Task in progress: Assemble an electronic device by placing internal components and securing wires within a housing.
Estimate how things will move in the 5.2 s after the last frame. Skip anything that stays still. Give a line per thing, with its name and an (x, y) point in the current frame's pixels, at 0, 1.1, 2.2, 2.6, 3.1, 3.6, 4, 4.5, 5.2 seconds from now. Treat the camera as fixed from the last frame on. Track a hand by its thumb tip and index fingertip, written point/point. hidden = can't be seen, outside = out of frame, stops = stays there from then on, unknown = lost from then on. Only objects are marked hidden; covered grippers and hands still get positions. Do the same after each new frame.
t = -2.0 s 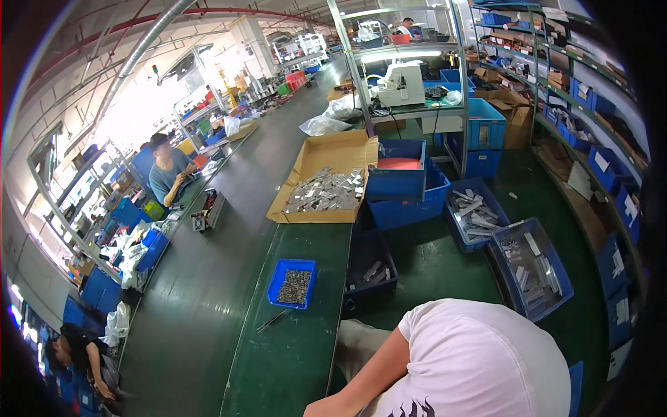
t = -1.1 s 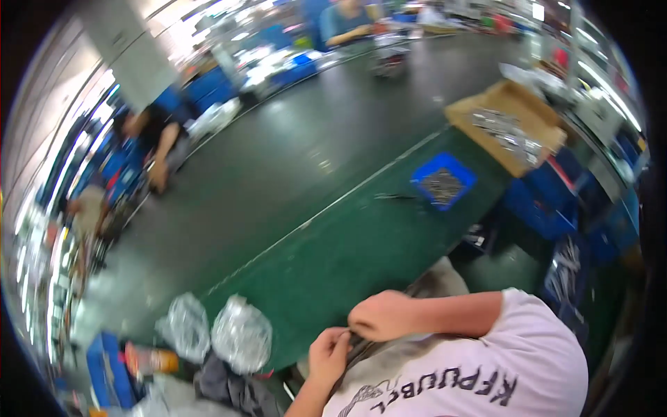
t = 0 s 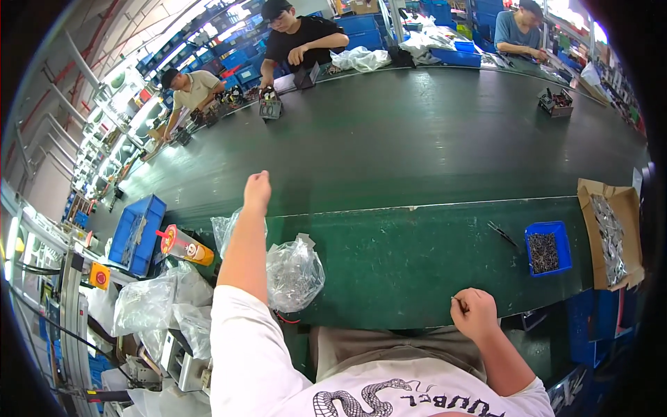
black open inverter housing with circuit board: (270, 105) (290, 145) (327, 168) (396, 258) (404, 296) stops
black metal tweezers: (503, 235) (503, 235) (503, 235) (503, 235) (503, 235) (503, 235) (503, 235) (503, 231) (435, 322)
black end panel with fan and terminals: hidden hidden hidden (319, 254) (337, 295) stops
left hand: (265, 170)/(265, 175) (278, 161)/(272, 150) (320, 186)/(315, 181) (367, 290)/(365, 286) (378, 334)/(376, 330) (386, 343)/(388, 325) (386, 347)/(391, 342) (384, 342)/(390, 335) (389, 323)/(396, 311)
right hand: (456, 301)/(459, 301) (464, 307)/(466, 305) (464, 300)/(466, 302) (470, 302)/(472, 300) (441, 345)/(448, 341) (443, 347)/(447, 344) (496, 289)/(495, 284) (510, 239)/(516, 227) (455, 332)/(451, 320)

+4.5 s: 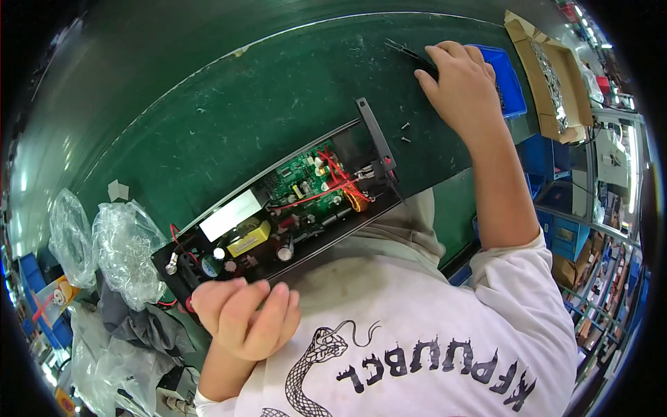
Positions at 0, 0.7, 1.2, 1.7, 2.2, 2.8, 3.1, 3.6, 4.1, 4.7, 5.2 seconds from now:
black metal tweezers: (410, 54) (347, 235) (344, 228) (342, 226) (336, 231) (331, 229) (336, 229) (337, 226) (343, 223) (365, 223) (302, 217)
small gray insulating pad: hidden hidden hidden hidden hidden hidden hidden hidden (333, 223) (335, 223) (257, 213)
black end panel with fan and terminals: (176, 276) (178, 279) (178, 279) (179, 278) (180, 279) (181, 281) (182, 282) (181, 282) (180, 269) (179, 262) (193, 264)
left hand: (286, 293)/(288, 291) (278, 258)/(276, 240) (276, 257)/(275, 240) (298, 263)/(294, 241) (301, 265)/(280, 245) (297, 267)/(280, 251) (293, 268)/(279, 251) (313, 266)/(278, 241) (318, 256)/(287, 242) (185, 309)/(137, 285) (159, 283)/(177, 242)
right hand: (427, 65)/(433, 49) (392, 244)/(378, 230) (390, 234)/(370, 223) (385, 232)/(380, 224) (388, 240)/(378, 232) (377, 237)/(368, 230) (382, 239)/(366, 224) (388, 236)/(384, 230) (390, 230)/(388, 228) (416, 226)/(405, 218) (336, 223)/(311, 207)

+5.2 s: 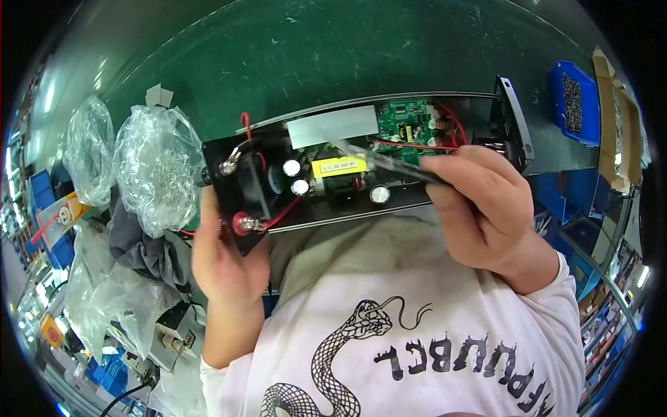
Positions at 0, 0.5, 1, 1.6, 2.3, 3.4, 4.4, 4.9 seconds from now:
black open inverter housing with circuit board: (373, 154) (384, 143) stops
black metal tweezers: (404, 169) (407, 171) (445, 192) (437, 195) (410, 201) (409, 197) (471, 201) (488, 221)
small gray insulating pad: (349, 149) (351, 137) (401, 152) (377, 157) (352, 169) (352, 163) (421, 163) (452, 184)
black end panel with fan and terminals: (236, 193) (248, 171) (284, 160) (250, 173) (241, 174) (245, 175) (273, 171) (261, 168)
left hand: (190, 209)/(222, 165) (251, 192)/(232, 144) (328, 187)/(282, 107) (150, 137)/(218, 94) (213, 101)/(242, 92) (186, 121)/(202, 122) (232, 119)/(226, 94) (295, 257)/(238, 222)
right hand: (434, 187)/(422, 161) (432, 192)/(425, 165) (452, 204)/(458, 180) (456, 205)/(453, 181) (438, 204)/(438, 190) (438, 202)/(441, 185) (457, 211)/(471, 183) (476, 231)/(492, 202)

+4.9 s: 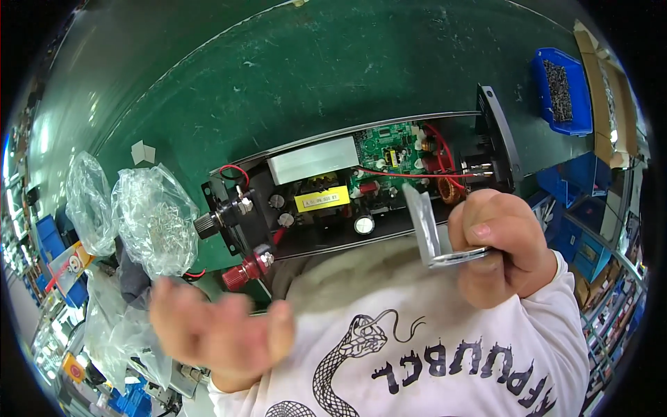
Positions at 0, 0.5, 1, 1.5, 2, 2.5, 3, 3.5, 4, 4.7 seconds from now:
black open inverter housing with circuit board: (356, 182) (357, 182) (353, 183) (345, 192) (345, 188) (337, 186) (334, 183) (334, 182) (335, 181) (333, 199)
black metal tweezers: (462, 256) (453, 229) (438, 219) (439, 192) (426, 207) (411, 207) (397, 191) (393, 194) (415, 193) (456, 248)
small gray insulating pad: (421, 222) (417, 208) (409, 214) (404, 195) (399, 209) (388, 223) (382, 215) (376, 207) (371, 201) (398, 252)
black end panel with fan and terminals: (236, 231) (234, 232) (223, 239) (228, 264) (225, 261) (224, 260) (223, 259) (223, 257) (225, 255) (224, 260)
left hand: (280, 303)/(220, 288) (345, 256)/(363, 216) (349, 254)/(365, 217) (354, 246)/(366, 227) (348, 243)/(360, 222) (345, 245)/(358, 221) (366, 244)/(349, 239) (364, 247)/(353, 234) (369, 251)/(356, 244) (377, 288)/(381, 270)
right hand: (452, 263)/(460, 241) (495, 243)/(489, 223) (477, 214)/(477, 203) (480, 200)/(483, 189) (458, 196)/(462, 185) (443, 195)/(440, 187) (446, 193)/(441, 172) (433, 190)/(434, 181) (472, 206)/(456, 185) (511, 232)/(485, 254)

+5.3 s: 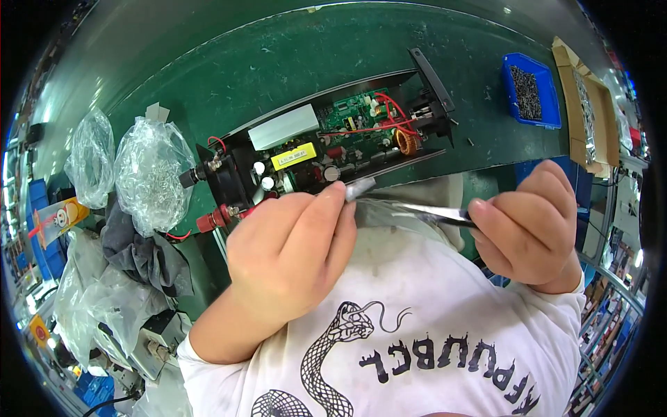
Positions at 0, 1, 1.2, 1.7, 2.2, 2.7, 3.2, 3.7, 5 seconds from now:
black metal tweezers: (440, 215) (403, 195) (398, 196) (403, 198) (398, 153) (383, 149) (384, 156) (388, 159) (389, 163)
small gray insulating pad: (360, 188) (353, 196) (352, 197) (355, 187) (358, 157) (360, 161) (362, 163) stops
left hand: (333, 203)/(341, 188) (334, 206)/(334, 184) (332, 209)/(334, 191) (340, 202)/(342, 193) (333, 202)/(331, 189) (342, 220)/(336, 214) (349, 222)/(341, 217) stops
right hand: (477, 219)/(474, 207) (435, 200)/(429, 186) (432, 202)/(425, 185) (446, 207)/(437, 186) (444, 150)/(431, 134) (408, 139)/(408, 133) (428, 157)/(417, 146) (435, 162)/(419, 145) (429, 169)/(421, 157)

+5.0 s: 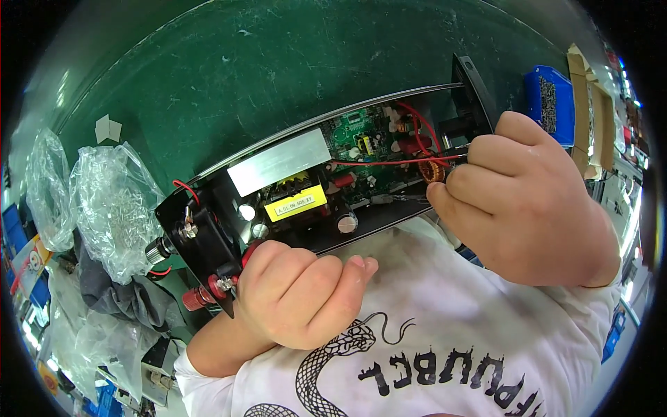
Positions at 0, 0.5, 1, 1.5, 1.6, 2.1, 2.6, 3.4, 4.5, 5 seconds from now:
black metal tweezers: (412, 198) (409, 205) (409, 197) (408, 194) (406, 190) (401, 183) (404, 190) (403, 209) (401, 199) (404, 203)
left hand: (360, 258)/(355, 264) (359, 258)/(353, 264) (355, 245)/(357, 229) (357, 249)/(355, 231) (358, 253)/(356, 232) (359, 254)/(354, 232) (356, 249)/(356, 229) stops
right hand: (458, 211)/(453, 199) (457, 214)/(457, 203) (454, 205)/(461, 204) (451, 202)/(451, 191) (451, 201)/(451, 188) (447, 187)/(438, 172) (454, 213)/(439, 187) (447, 221)/(446, 210) (441, 202)/(449, 204) (443, 209)/(450, 207)

